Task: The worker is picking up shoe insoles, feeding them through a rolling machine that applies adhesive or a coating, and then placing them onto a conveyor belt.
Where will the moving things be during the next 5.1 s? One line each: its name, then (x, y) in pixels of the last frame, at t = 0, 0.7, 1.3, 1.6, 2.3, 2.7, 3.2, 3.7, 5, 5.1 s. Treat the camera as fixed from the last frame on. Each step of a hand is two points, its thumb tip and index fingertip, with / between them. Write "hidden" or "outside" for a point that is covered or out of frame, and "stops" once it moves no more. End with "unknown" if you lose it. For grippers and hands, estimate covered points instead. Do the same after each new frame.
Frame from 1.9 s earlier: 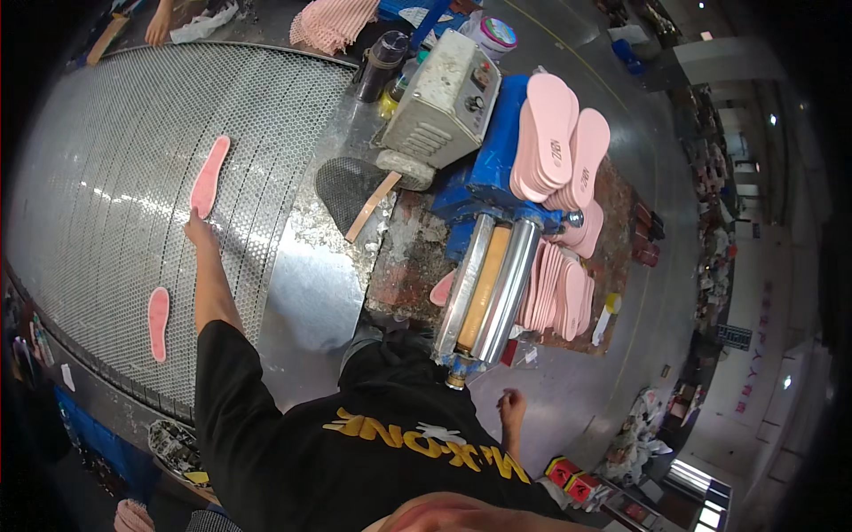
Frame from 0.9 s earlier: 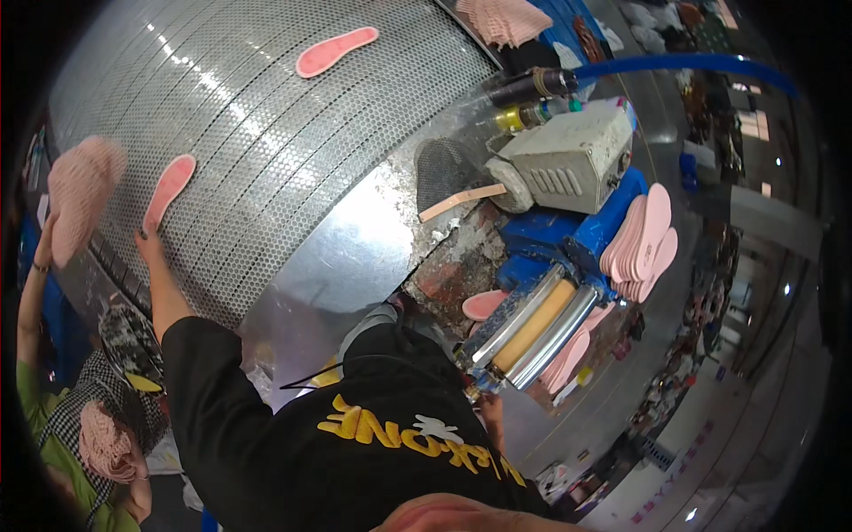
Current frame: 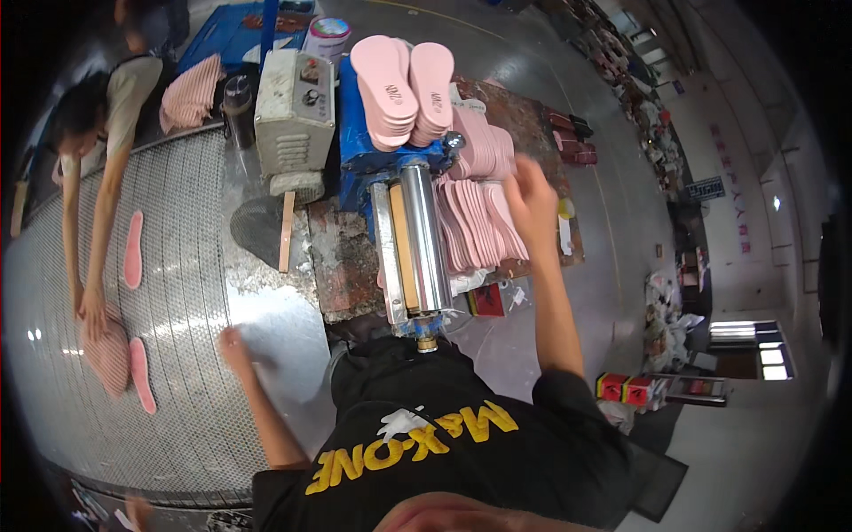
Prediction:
pink insole: hidden (406, 88) (436, 250) (376, 257) (233, 373) (171, 315) (170, 247) stops
pink insole: hidden hidden hidden hidden hidden hidden hidden (515, 215) (345, 274) (328, 277)
left hand: (233, 332)/(231, 329) (328, 346)/(316, 333) (387, 300)/(385, 239) (347, 282)/(345, 238) (229, 399)/(238, 380) (167, 340)/(178, 328) (186, 288)/(199, 288) (277, 280)/(287, 305) (324, 287)/(314, 250) (319, 302)/(305, 264)
right hand: (511, 178)/(514, 162) (480, 111)/(478, 94) (479, 241)/(476, 240) (463, 269)/(456, 264) (450, 313)/(438, 306) (453, 332)/(450, 330) (465, 339)/(463, 341) (511, 244)/(521, 237) (454, 304)/(453, 301) (452, 310)/(453, 308)

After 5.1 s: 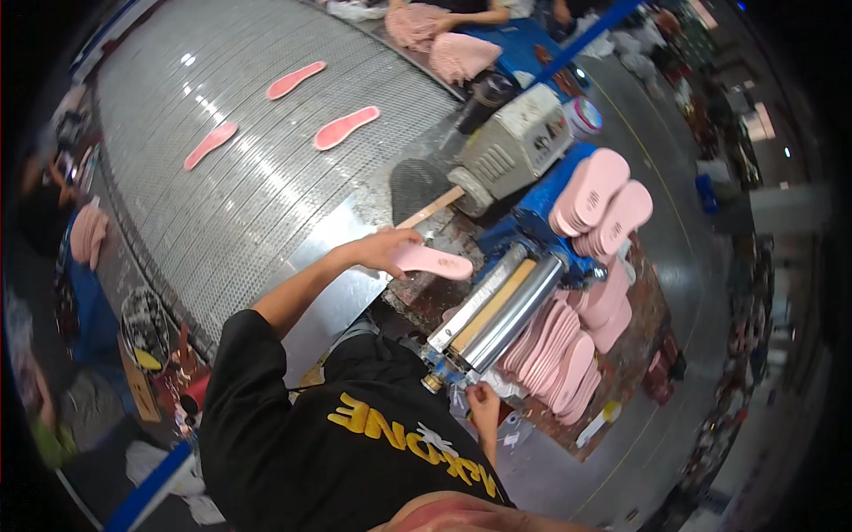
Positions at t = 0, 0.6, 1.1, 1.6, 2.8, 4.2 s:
pink insole: (433, 261) (235, 230) (213, 202) stops
pink insole: (596, 186) (596, 186) (596, 186) (600, 180) (503, 317) (361, 164)
left hand: (399, 276)/(419, 242) (239, 237)/(244, 228) (287, 243)/(289, 253) (370, 268)/(360, 282) (450, 306)/(489, 272) (336, 163)/(341, 167)
right hand: (470, 388)/(471, 388) (461, 396)/(460, 395) (592, 319)/(597, 315) (570, 185)/(595, 189) (517, 364)/(538, 354) (425, 435)/(427, 425)

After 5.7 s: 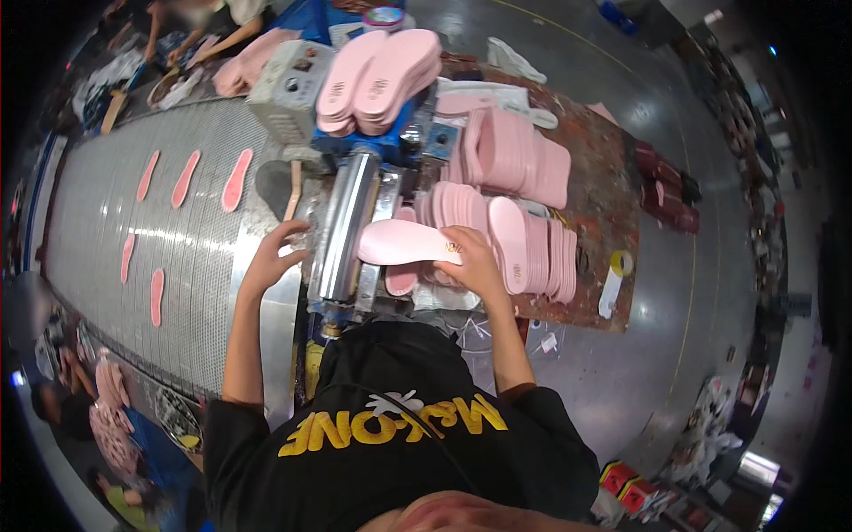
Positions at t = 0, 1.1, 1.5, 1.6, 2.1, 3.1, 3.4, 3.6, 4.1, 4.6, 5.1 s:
pink insole: (410, 243) (218, 293) (176, 299) stops
left hand: (306, 256)/(307, 227) (254, 292)/(250, 274) (218, 306)/(222, 299) (230, 305)/(234, 302) (320, 299)/(323, 313) (377, 346)/(366, 358) (368, 344)/(361, 359) (349, 328)/(346, 349) (245, 245)/(341, 221) (262, 272)/(368, 238) (372, 336)/(394, 255)
right hand: (444, 262)/(450, 231) (439, 329)/(436, 323) (453, 334)/(449, 329) (450, 337)/(449, 334) (357, 309)/(353, 300) (376, 335)/(385, 333) (382, 323)/(392, 325) (391, 324)/(402, 330) (424, 326)/(423, 315) (380, 280)/(389, 269) (399, 261)/(401, 258)

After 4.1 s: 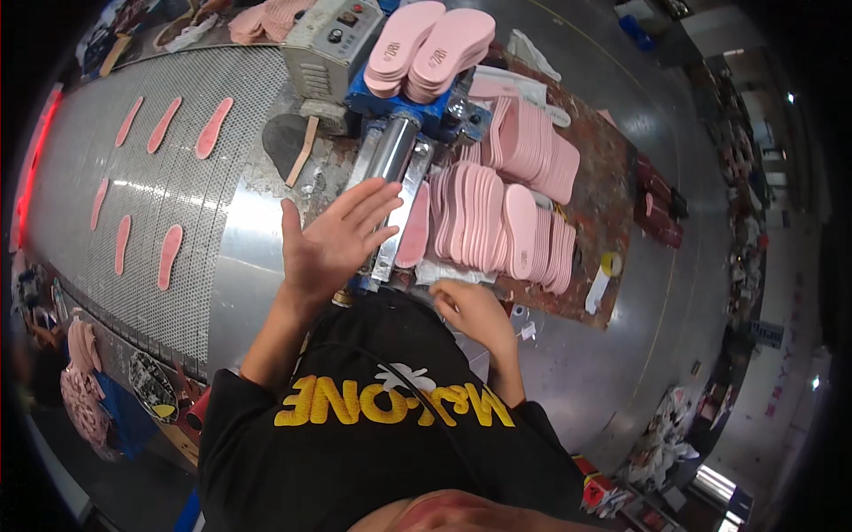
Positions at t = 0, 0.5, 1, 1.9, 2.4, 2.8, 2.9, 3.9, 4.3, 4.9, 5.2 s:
pink insole: (453, 44) (453, 44) (453, 44) (453, 44) (455, 43) (455, 45) (457, 35) (349, 193) (259, 186) (214, 218) (247, 148)
left hand: (276, 196)/(379, 183) (306, 226)/(412, 204) (418, 305)/(439, 224) (373, 259)/(355, 281) (284, 257)/(278, 275) (276, 233)/(264, 247) (270, 227)/(258, 241) (314, 214)/(325, 173) (251, 228)/(257, 209) (196, 234)/(208, 231) (224, 167)/(233, 170)
right hand: (440, 300)/(440, 289) (421, 248)/(431, 238) (440, 231)/(442, 229) (515, 176)/(536, 151) (424, 60)/(459, 65) (427, 70)/(464, 71) (452, 66)/(481, 62) (445, 252)/(437, 258) (415, 306)/(416, 311) (430, 333)/(427, 335) (421, 354)/(420, 351)

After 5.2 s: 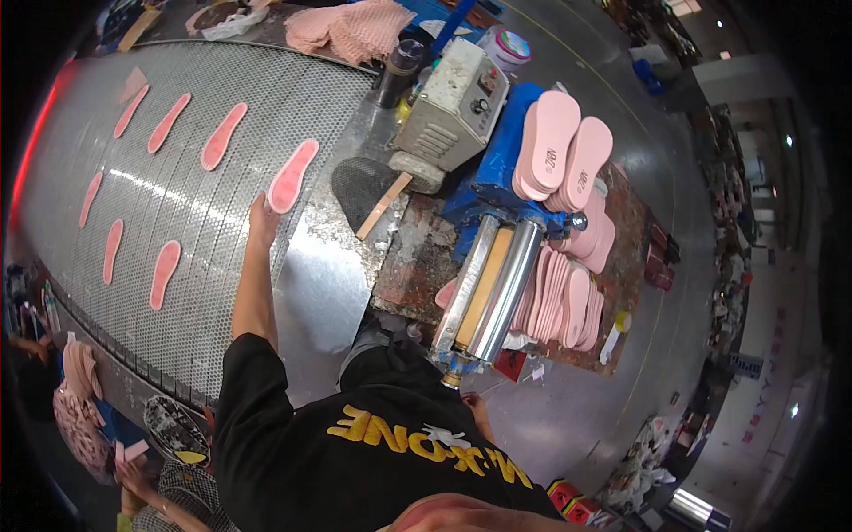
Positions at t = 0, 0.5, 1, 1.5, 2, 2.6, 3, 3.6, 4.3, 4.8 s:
pink insole: hidden (587, 305) (575, 298) (537, 306) (454, 268) (292, 306) (192, 293) stops
left hand: (263, 194)/(271, 197) (316, 261)/(311, 253) (384, 288)/(379, 277) (435, 283)/(444, 258) (426, 280)/(448, 240) (300, 306)/(295, 289) (229, 313)/(233, 306) (506, 387)/(490, 379) (520, 409)/(510, 377) (528, 398)/(514, 370)
right hand: (464, 400)/(463, 397) (555, 336)/(564, 332) (559, 318)/(577, 313) (543, 323)/(557, 296) (497, 345)/(495, 332) (486, 363)/(481, 357) (489, 364)/(485, 359) (532, 390)/(533, 381) (538, 410)/(545, 402) (554, 404)/(560, 399)

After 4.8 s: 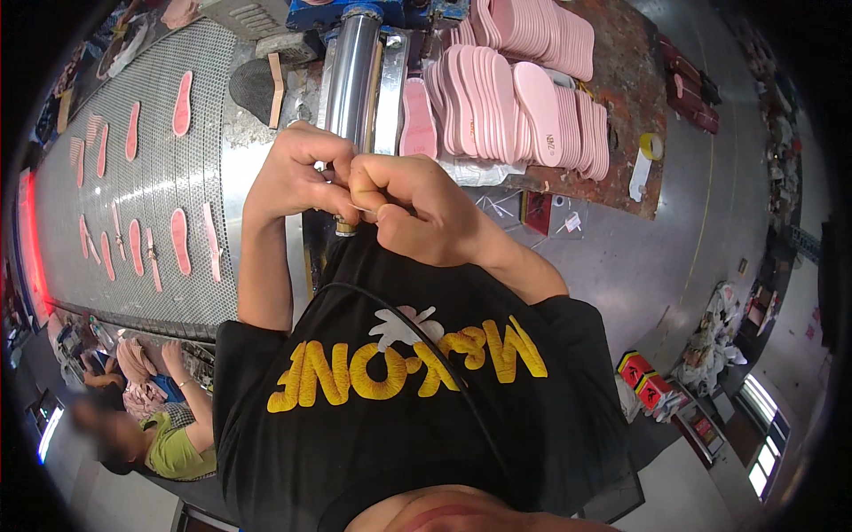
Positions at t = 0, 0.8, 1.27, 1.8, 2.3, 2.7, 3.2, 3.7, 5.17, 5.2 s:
pink insole: outside outside outside outside outside outside outside (458, 129) (198, 158) (203, 147)
left hand: (359, 221)/(333, 185) (266, 132)/(355, 93) (257, 147)/(373, 111) (296, 143)/(338, 152) (240, 160)/(260, 201) (236, 173)/(243, 202) (250, 153)/(258, 176) (295, 137)/(298, 100) (192, 170)/(204, 164) (193, 162)/(205, 156)
right hand: (381, 220)/(396, 211) (444, 208)/(439, 200) (416, 150)/(423, 129) (446, 187)/(454, 179) outside outside outside (528, 124)/(516, 121) (451, 240)/(449, 240) (451, 242)/(449, 242)

